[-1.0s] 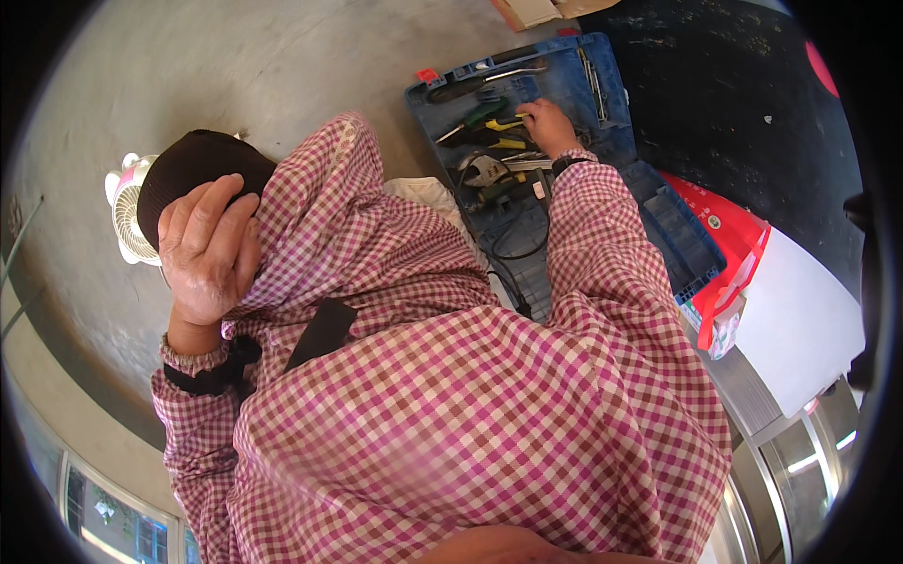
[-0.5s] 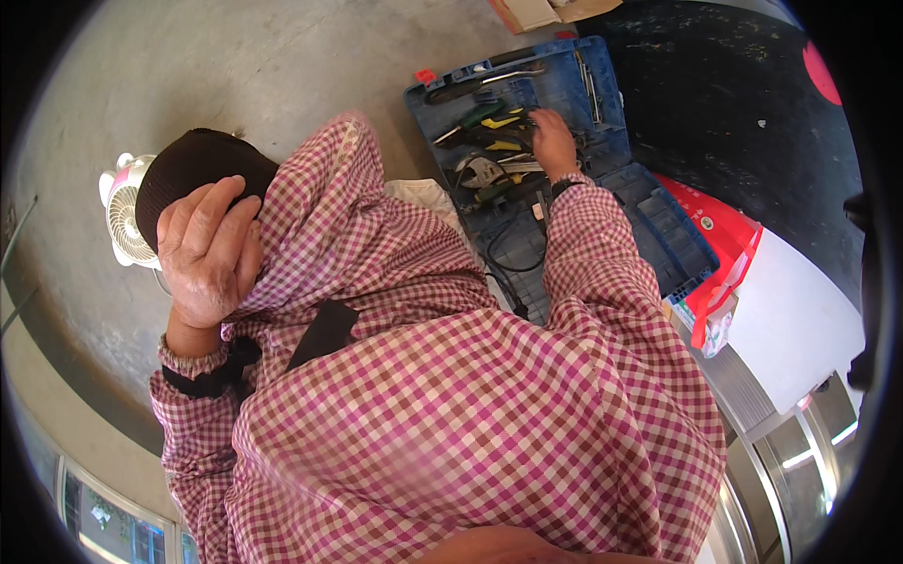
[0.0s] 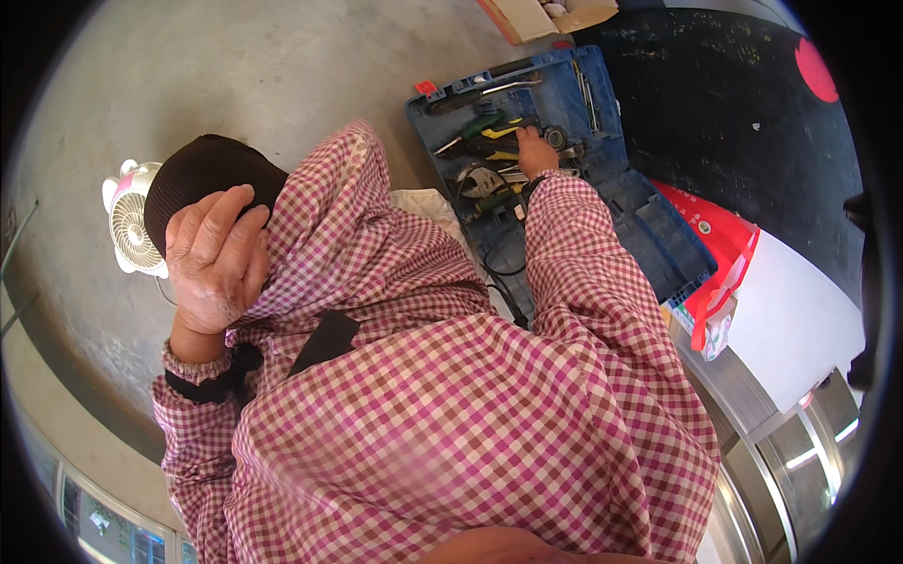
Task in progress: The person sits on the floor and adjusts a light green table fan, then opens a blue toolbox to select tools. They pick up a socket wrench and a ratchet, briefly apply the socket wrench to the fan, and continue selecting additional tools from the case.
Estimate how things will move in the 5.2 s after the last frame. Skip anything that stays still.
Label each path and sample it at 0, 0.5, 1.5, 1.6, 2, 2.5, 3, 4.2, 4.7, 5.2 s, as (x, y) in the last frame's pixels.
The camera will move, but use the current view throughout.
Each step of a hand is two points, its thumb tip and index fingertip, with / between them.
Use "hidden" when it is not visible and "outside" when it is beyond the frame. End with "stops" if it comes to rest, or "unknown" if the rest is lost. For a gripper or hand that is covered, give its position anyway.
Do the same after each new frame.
small metal T-handle socket wrench (chuck key): hidden hidden hidden hidden hidden (598, 168) (598, 168) hidden hidden (633, 191)
slim dark-handled tool: hidden hidden (613, 125) (640, 125) (614, 116) (595, 123) stops
right hand: (524, 145)/(519, 131) (534, 140)/(532, 130) (563, 135)/(562, 124) (579, 128)/(582, 119) (589, 123)/(593, 118) (533, 176)/(547, 162) (526, 183)/(540, 161) (624, 164)/(626, 168) (634, 191)/(641, 196) (623, 173)/(628, 179)

